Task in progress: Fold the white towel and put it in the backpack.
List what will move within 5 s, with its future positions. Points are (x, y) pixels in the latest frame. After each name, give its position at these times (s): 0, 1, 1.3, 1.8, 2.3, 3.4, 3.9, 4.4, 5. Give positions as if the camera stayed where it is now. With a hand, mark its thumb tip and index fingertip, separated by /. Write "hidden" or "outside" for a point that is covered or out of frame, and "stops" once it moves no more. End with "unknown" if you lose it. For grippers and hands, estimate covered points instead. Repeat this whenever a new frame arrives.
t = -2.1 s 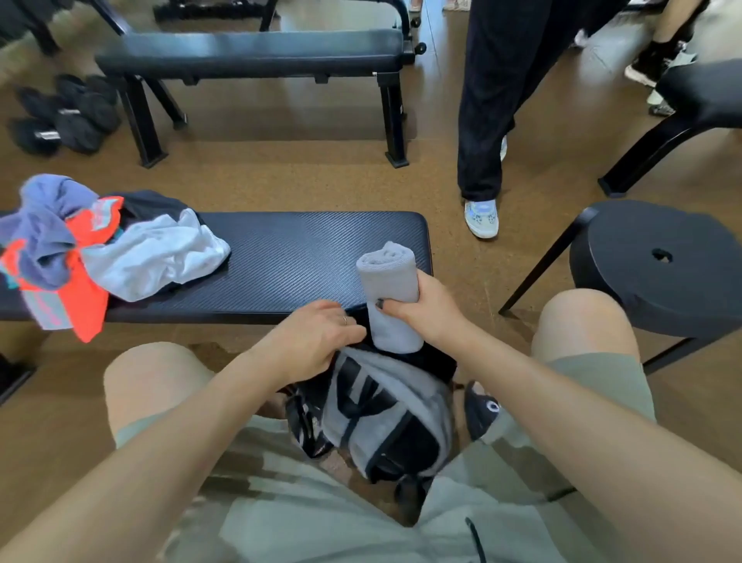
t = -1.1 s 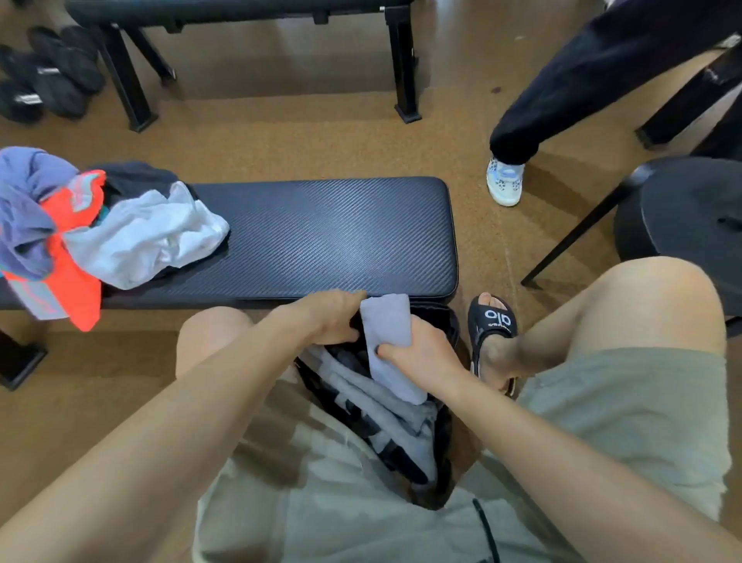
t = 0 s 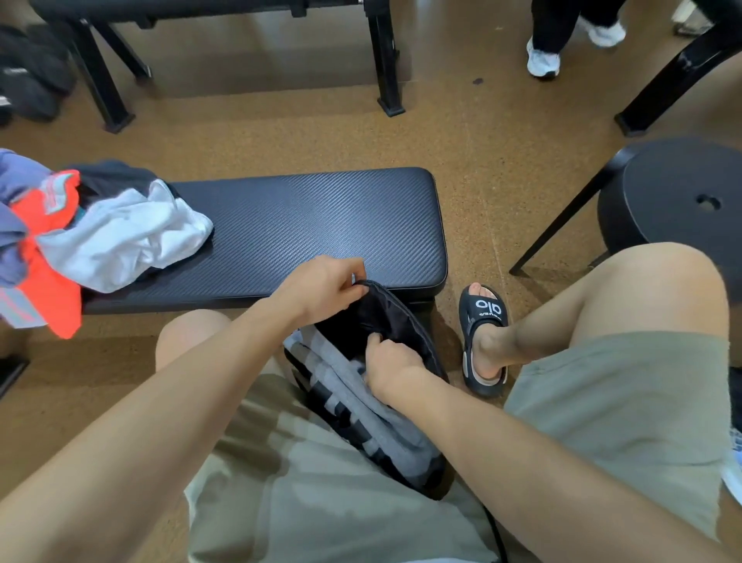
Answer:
gray and black backpack: (365, 400) (390, 385) stops
white towel: (125, 238) (108, 226) (124, 227) (295, 220) (332, 233) (313, 188) (335, 203) (362, 209) (356, 197)
left hand: (364, 285)/(359, 283) (177, 238)/(148, 227) (162, 243)/(144, 234) (318, 236)/(303, 232) (277, 223)/(262, 171) (282, 106)/(259, 116) (287, 173)/(310, 158) (369, 202)/(330, 214) (329, 207)/(313, 224)
right hand: (376, 372)/(381, 338) (283, 243)/(278, 232) (296, 236)/(288, 223) (324, 252)/(325, 247) (401, 201)/(390, 197) (400, 123)/(394, 133) (392, 112)/(379, 112) (366, 112)/(359, 108) (377, 87)/(363, 67)

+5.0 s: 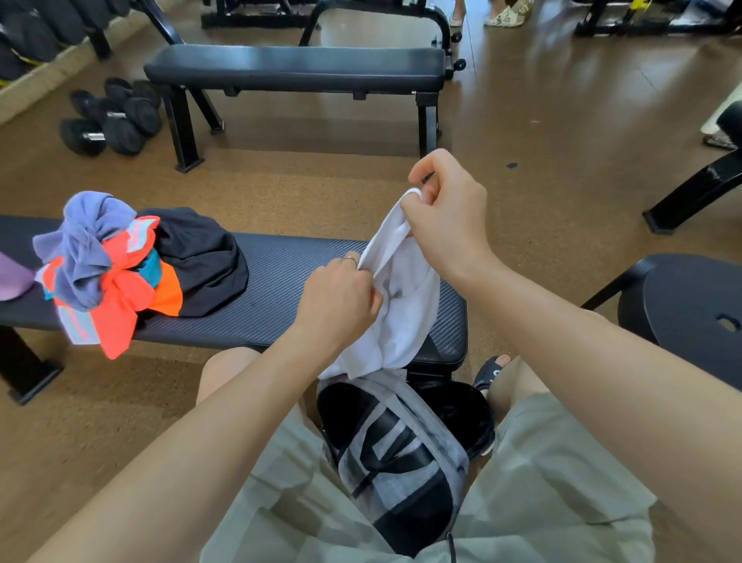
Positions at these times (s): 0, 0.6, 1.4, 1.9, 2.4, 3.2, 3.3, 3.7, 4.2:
white towel: (397, 296) (369, 278) (355, 311) (358, 310) (354, 320) (353, 304) (352, 301) (350, 292) (349, 257)
left hand: (368, 285)/(352, 300) (318, 244)/(304, 251) (348, 267)/(324, 273) (337, 272)/(312, 277) (358, 270)/(336, 269) (335, 242)/(330, 237) (330, 233)/(329, 224) (292, 215)/(300, 211) (253, 191)/(259, 188)
right hand: (423, 202)/(414, 186) (481, 223)/(466, 214) (387, 278)/(382, 277) (394, 274)/(409, 282) (359, 292)/(359, 286) (387, 277)/(398, 284) (396, 274)/(404, 283) (420, 278)/(438, 292) (431, 189)/(447, 199)

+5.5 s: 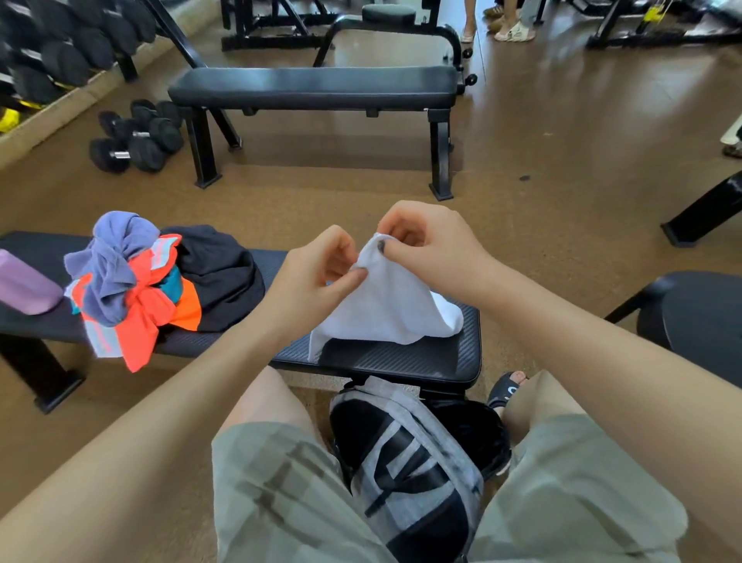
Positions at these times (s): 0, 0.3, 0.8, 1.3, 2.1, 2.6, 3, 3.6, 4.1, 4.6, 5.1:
white towel: (385, 300) (387, 297) (399, 279) (399, 258) (371, 229) (383, 254) (386, 313) (383, 311) (386, 311) (394, 309) (364, 314)
left hand: (361, 270)/(349, 265) (364, 268)/(358, 264) (351, 309)/(332, 312) (292, 262)/(288, 261) (267, 178)/(266, 181) (291, 275)/(291, 272) (288, 349)/(295, 350) (443, 405)/(433, 381) (433, 400)/(440, 389) (423, 362)/(408, 381) (310, 341)/(301, 362)
right hand: (388, 243)/(381, 244) (390, 231)/(384, 236) (420, 187)/(412, 193) (492, 164)/(483, 169) (481, 161)/(471, 158) (476, 266)/(470, 267) (453, 372)/(454, 377) (454, 274)/(466, 255) (470, 266)/(469, 265) (464, 248)/(456, 242) (370, 246)/(374, 251)

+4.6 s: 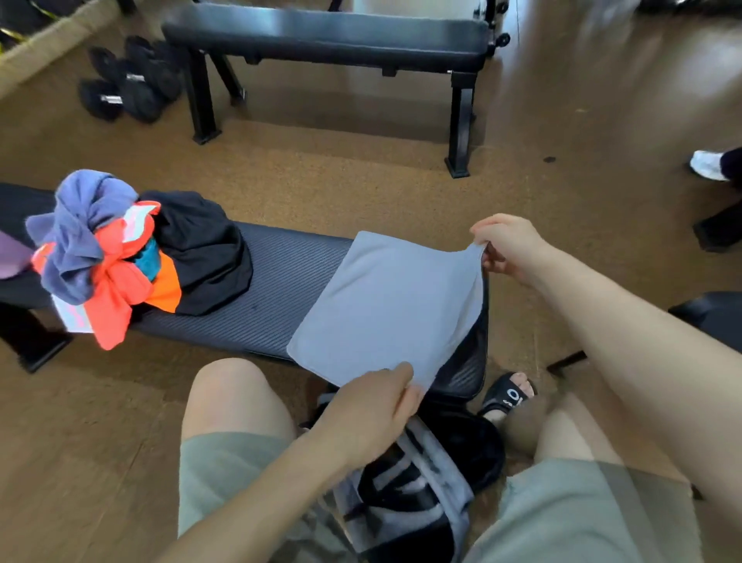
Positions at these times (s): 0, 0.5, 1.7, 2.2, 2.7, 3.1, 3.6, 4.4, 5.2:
white towel: (392, 311) (359, 310) (352, 315) (354, 314) (359, 306) (362, 298) (360, 303) (358, 315) (358, 308)
left hand: (420, 381)/(400, 401) (295, 338)/(284, 362) (286, 350)/(283, 367) (291, 321)/(279, 318) (306, 295)/(304, 301) (304, 322)/(292, 316) (302, 333)/(289, 328) (316, 365)/(319, 377) (326, 332)/(304, 358)
right hand: (479, 245)/(471, 237) (372, 231)/(376, 237) (364, 225)/(370, 232) (365, 222)/(372, 218) (335, 285)/(346, 259) (332, 379)/(338, 341) (366, 401)/(341, 348) (388, 366)/(382, 367) (389, 331)/(398, 346)

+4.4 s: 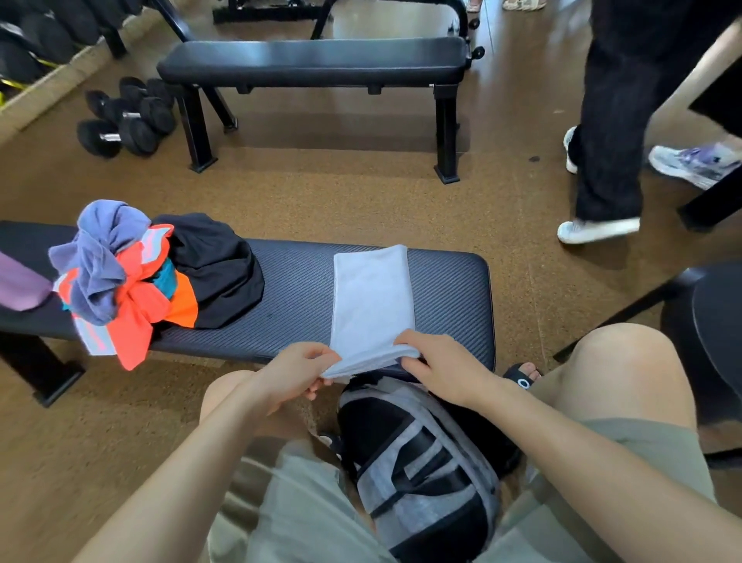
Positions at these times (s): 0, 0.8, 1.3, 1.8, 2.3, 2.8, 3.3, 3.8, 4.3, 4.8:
white towel: (371, 311) (371, 305) (370, 305) (372, 305) (369, 297) (372, 303) (371, 300) (371, 293) (378, 341) (390, 345)
left hand: (336, 362)/(339, 374) (343, 330)/(324, 356) (340, 322)/(321, 349) (335, 343)/(345, 332) (343, 353)/(348, 330) (342, 318)/(336, 311) (341, 322)/(339, 295) (349, 340)/(357, 318) (347, 339)/(348, 338) (370, 350)/(372, 349)
right hand: (405, 356)/(399, 358) (402, 324)/(412, 338) (404, 316)/(417, 338) (405, 327)/(414, 328) (409, 332)/(407, 322) (408, 299)/(413, 295) (409, 303)/(407, 287) (405, 322)/(403, 309) (402, 321)/(400, 311) (402, 315)/(433, 307)

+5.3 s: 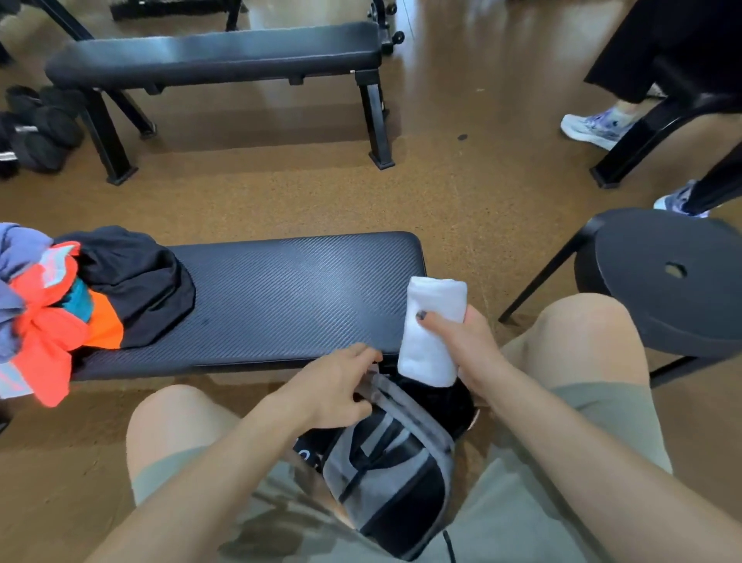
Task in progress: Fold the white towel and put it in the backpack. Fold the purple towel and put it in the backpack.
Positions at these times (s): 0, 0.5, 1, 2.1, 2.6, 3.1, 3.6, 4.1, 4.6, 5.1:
gray and black backpack: (392, 462) (374, 474) (375, 490) (375, 468) (377, 459) (385, 437) stops
white towel: (431, 331) (423, 377) (336, 400) hidden hidden hidden hidden hidden hidden hidden
purple towel: (14, 267) (14, 267) (14, 267) (14, 267) (14, 267) (14, 267) (14, 267) outside outside (186, 298)
left hand: (370, 402)/(379, 359) (356, 450)/(342, 437) (285, 476)/(288, 458) (343, 427)/(358, 405) (344, 400)/(346, 399) (254, 330)/(251, 332) (83, 307)/(23, 279) (69, 282)/(47, 274) (79, 299)/(68, 301) (286, 325)/(273, 304)
right hand: (417, 316)/(429, 307) (404, 364)/(429, 351) (333, 429)/(353, 398) (403, 371)/(406, 378) (381, 354)/(381, 349) (336, 326)/(337, 319) (217, 294)/(215, 292) (208, 280)/(202, 280) (200, 289)/(200, 288) (274, 297)/(273, 291)

